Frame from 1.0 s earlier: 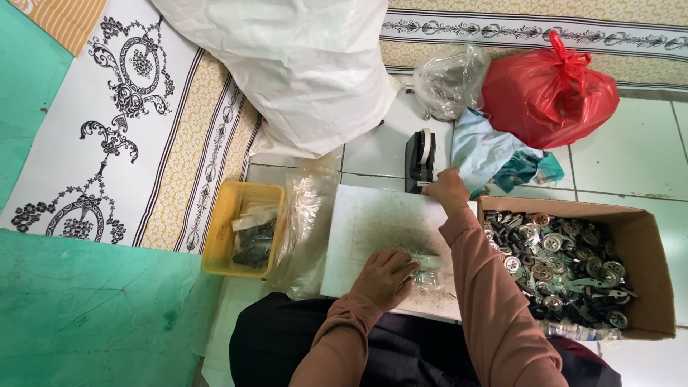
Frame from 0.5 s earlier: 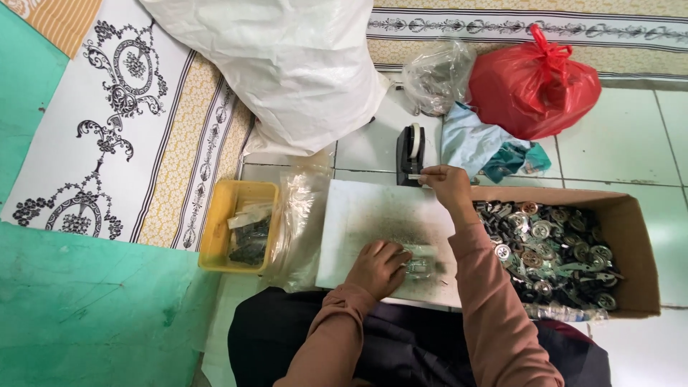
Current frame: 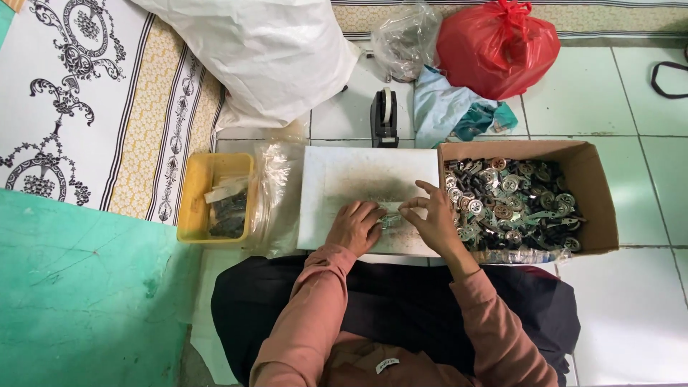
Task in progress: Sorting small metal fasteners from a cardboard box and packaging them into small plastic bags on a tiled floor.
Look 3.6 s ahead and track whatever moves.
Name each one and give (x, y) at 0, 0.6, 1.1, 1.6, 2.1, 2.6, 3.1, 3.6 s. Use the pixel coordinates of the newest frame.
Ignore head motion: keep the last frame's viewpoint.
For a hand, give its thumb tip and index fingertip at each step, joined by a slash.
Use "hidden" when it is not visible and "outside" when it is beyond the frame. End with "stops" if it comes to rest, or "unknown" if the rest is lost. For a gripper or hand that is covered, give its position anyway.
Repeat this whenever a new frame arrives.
small clear packet of metal fasteners: (390, 218) (389, 221) (390, 221) (383, 213) (379, 209) (232, 222) (236, 223) (252, 226)
left hand: (382, 225)/(383, 213) (382, 225)/(384, 215) (384, 227)/(385, 217) (376, 211)/(365, 207) (367, 202)/(359, 210) (220, 211)/(219, 210) (220, 222)/(206, 209) (246, 225)/(223, 209)
right hand: (403, 210)/(401, 210) (394, 215)/(397, 211) (392, 214)/(401, 205) (393, 212)/(398, 206) (392, 214)/(397, 200) (245, 221)/(252, 204) (250, 220)/(250, 203) (262, 231)/(262, 220)

